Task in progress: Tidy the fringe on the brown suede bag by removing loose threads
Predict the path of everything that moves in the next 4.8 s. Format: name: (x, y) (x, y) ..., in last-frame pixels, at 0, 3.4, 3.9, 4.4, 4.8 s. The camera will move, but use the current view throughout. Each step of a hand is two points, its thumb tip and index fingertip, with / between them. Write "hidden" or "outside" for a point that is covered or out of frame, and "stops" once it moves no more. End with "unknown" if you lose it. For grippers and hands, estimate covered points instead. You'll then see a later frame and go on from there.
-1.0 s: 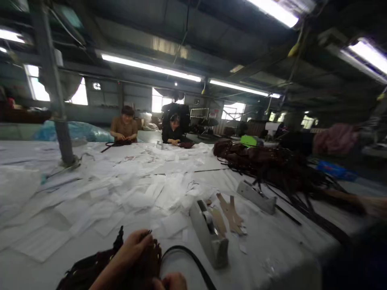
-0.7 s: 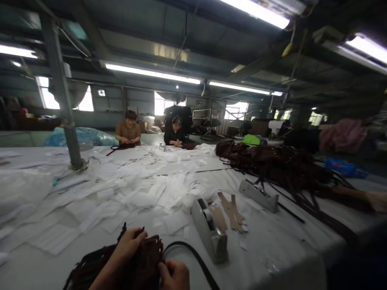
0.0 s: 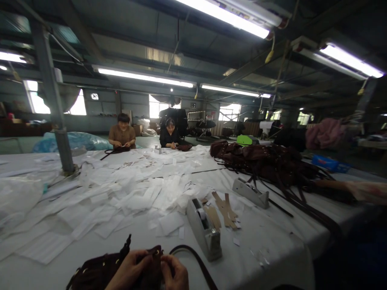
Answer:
brown suede fringed bag: (115, 272) (122, 264) stops
left hand: (153, 253)/(153, 260) (158, 261)/(156, 260) (159, 258)/(160, 261) (160, 260)/(158, 267) (156, 252)/(156, 259)

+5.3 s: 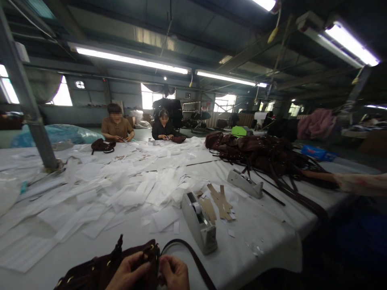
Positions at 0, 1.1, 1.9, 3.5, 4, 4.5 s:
brown suede fringed bag: (110, 270) (110, 268) (110, 274) hidden (108, 289) outside
left hand: (151, 262)/(153, 264) (150, 260)/(149, 263) (146, 253)/(147, 249) unknown
right hand: (162, 257)/(156, 262) (154, 255)/(152, 263) (155, 274)/(153, 277) unknown

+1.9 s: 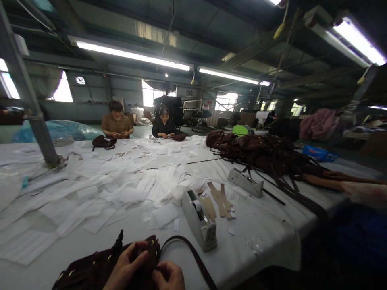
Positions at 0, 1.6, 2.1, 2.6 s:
brown suede fringed bag: (110, 268) hidden (108, 283) outside

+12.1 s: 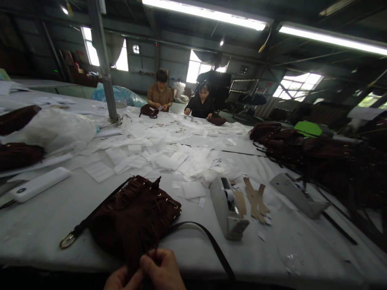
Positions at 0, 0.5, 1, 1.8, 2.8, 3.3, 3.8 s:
right hand: (146, 252)/(147, 259) (147, 248)/(147, 262) (151, 271)/(154, 264) (159, 250)/(156, 274) (144, 250)/(144, 257) (150, 252)/(151, 248) (146, 254)/(146, 265)

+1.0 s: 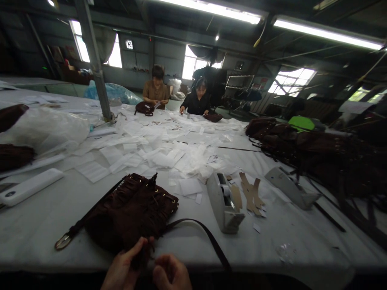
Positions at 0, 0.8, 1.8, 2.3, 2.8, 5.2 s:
right hand: (148, 268)/(151, 261) (156, 247)/(153, 271) (141, 248)/(141, 255) (146, 250)/(147, 246) (142, 252)/(143, 263) (152, 253)/(144, 271)

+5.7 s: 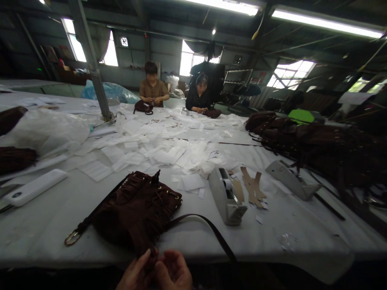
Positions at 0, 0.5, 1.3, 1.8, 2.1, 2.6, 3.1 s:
right hand: (159, 261)/(159, 253) (156, 253)/(152, 260) (144, 261)/(144, 260) (148, 259)/(146, 256) (155, 248)/(150, 259) (157, 247)/(152, 257) (152, 249)/(145, 261)

